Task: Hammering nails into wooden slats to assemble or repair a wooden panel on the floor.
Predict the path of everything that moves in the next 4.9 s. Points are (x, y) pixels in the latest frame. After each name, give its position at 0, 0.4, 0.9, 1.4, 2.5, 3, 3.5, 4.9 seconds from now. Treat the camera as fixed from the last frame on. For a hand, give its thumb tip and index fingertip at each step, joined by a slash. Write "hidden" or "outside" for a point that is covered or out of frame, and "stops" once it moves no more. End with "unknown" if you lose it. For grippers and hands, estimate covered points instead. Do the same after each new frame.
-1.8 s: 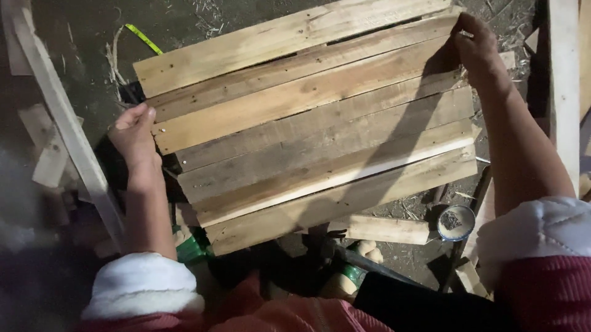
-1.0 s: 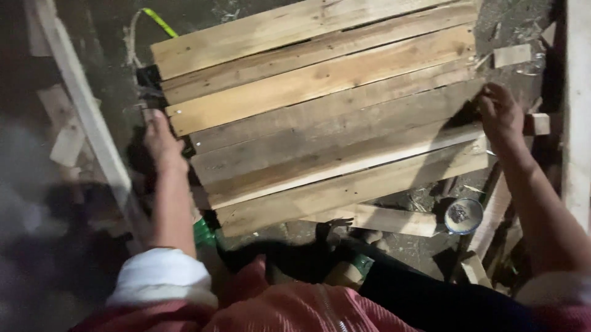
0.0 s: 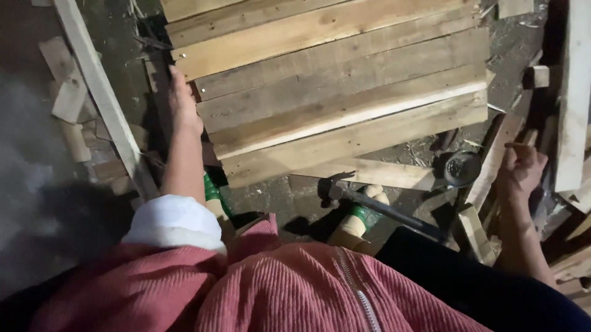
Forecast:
left hand: (172, 73)/(191, 70) (189, 76)/(179, 79) (198, 79)/(187, 85) (208, 92)/(209, 91) (187, 88)/(204, 91) (171, 70)/(173, 71) (304, 108)/(300, 106) (244, 133)/(236, 130)
right hand: (509, 151)/(511, 148) (484, 170)/(484, 164) (451, 177)/(464, 173) (446, 166)/(451, 163) (445, 162)/(451, 161) (445, 150)/(446, 144) (369, 138)/(371, 135) (335, 169)/(335, 176)

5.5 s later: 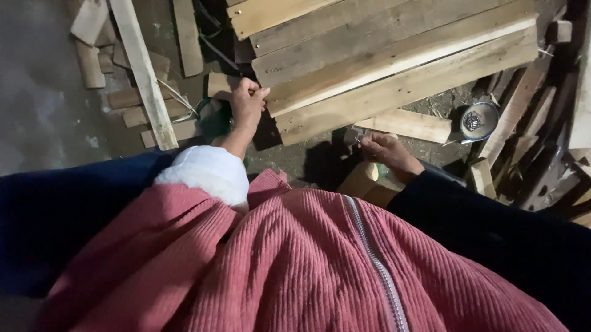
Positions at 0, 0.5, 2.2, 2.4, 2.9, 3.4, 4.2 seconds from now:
claw hammer with dark handle: (362, 141) (362, 141) (382, 159) (375, 163) (428, 185) (309, 171) (299, 164)
brown wooden slat with white stripe: (402, 58) (399, 53) (411, 50) (404, 60) (403, 66) (394, 69) (447, 57)
left hand: (266, 88)/(259, 90) (253, 74)/(256, 77) (289, 91)/(266, 82) (290, 97)/(269, 85) (263, 103)/(275, 97) (248, 109)/(267, 101) (258, 107)/(263, 86)
right hand: (360, 140)/(362, 147) (406, 121)/(406, 117) (388, 162)/(398, 146) (383, 161)/(391, 148) (438, 155)/(443, 146) (346, 149)/(332, 124) (306, 147)/(280, 126)

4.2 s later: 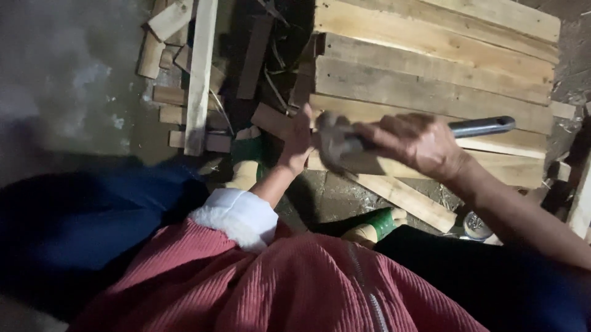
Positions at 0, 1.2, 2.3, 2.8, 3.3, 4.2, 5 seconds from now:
claw hammer with dark handle: (392, 136) (407, 134) (391, 222) (402, 216) stops
narrow brown wooden slat: (443, 18) (443, 18) (443, 18) (373, 35) (359, 38) (431, 42) (433, 46)
brown wooden slat with white stripe: (462, 134) (428, 128) (426, 133) stops
left hand: (308, 116)/(312, 105) (307, 128)/(305, 124) (301, 35)/(285, 33) (297, 31)/(293, 34) (303, 33)/(310, 13) (312, 27)/(302, 18) (308, 25)/(306, 21)
right hand: (369, 145)/(356, 118) (393, 151)/(409, 141) (401, 225)/(395, 224) (478, 225)/(486, 223) (488, 219)/(487, 218) (559, 83)/(561, 82) (530, 81)/(528, 80)

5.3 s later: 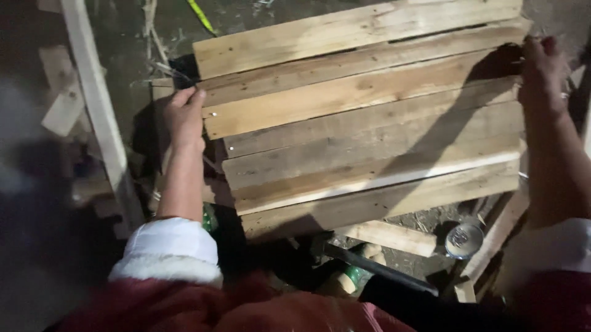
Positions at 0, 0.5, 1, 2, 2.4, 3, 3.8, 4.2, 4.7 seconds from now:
claw hammer with dark handle: (371, 267) (371, 267) (371, 267) (371, 267) (371, 267) (371, 267) (371, 267) (364, 252) (365, 257)
narrow brown wooden slat: (362, 61) (358, 56) (359, 55) (290, 157) (290, 157) (290, 157) (290, 157) (290, 157) (298, 132)
small metal nail: hidden hidden hidden (492, 239) (409, 217) (390, 224) (220, 97) (221, 98) (229, 99)
left hand: (200, 93)/(198, 90) (205, 93)/(202, 88) (209, 98)/(207, 94) (219, 112)/(209, 102) (396, 218)/(400, 208) (388, 222)/(389, 216) (221, 96)/(219, 100) (219, 97)/(218, 101) (225, 96)/(220, 104)
right hand: (530, 39)/(529, 40) (525, 50)/(521, 49) (519, 43)/(519, 44) (494, 245)/(494, 242) (414, 225)/(418, 221) (394, 225)/(395, 223) (373, 260)/(372, 240) (376, 262)/(372, 239) (383, 267)/(380, 245)

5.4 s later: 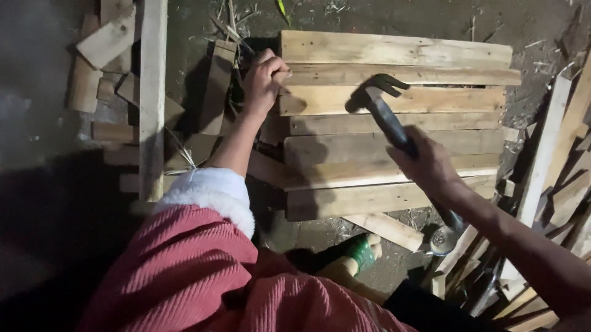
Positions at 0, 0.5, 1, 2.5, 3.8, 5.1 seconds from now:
claw hammer with dark handle: (397, 134) (311, 93) (320, 99) (339, 121) (323, 116) (325, 117)
narrow brown wooden slat: (404, 76) (388, 75) (390, 74) (390, 77) (399, 73) (399, 73)
left hand: (287, 75)/(286, 74) (281, 72)/(277, 67) (274, 64)/(273, 71) (286, 75)/(278, 74) (283, 105)/(282, 109) (286, 100)/(281, 106)
right hand: (389, 154)/(395, 145) (308, 109)/(320, 93) (316, 116)/(326, 106) (332, 135)/(341, 136) (316, 131)/(335, 116) (317, 130)/(331, 120)

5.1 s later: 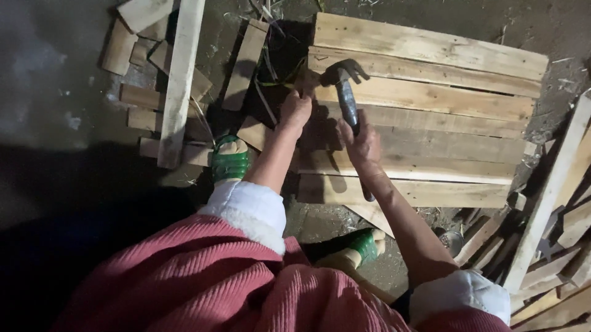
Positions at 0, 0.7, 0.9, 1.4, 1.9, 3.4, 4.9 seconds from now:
claw hammer with dark handle: (350, 111) (354, 104) (357, 103) (343, 109) (380, 102) (375, 123) (378, 121)
left hand: (310, 89)/(304, 94) (312, 85)/(304, 88) (313, 88)/(305, 91) (302, 96)/(299, 100) (313, 94)/(304, 98) (314, 49)/(312, 52) (311, 84)/(311, 86)
right hand: (340, 123)/(355, 114) (340, 117)/(359, 102) (343, 117)/(361, 104) (335, 121)/(349, 115) (359, 118)/(374, 105) (366, 132)/(382, 120) (370, 127)/(374, 130)

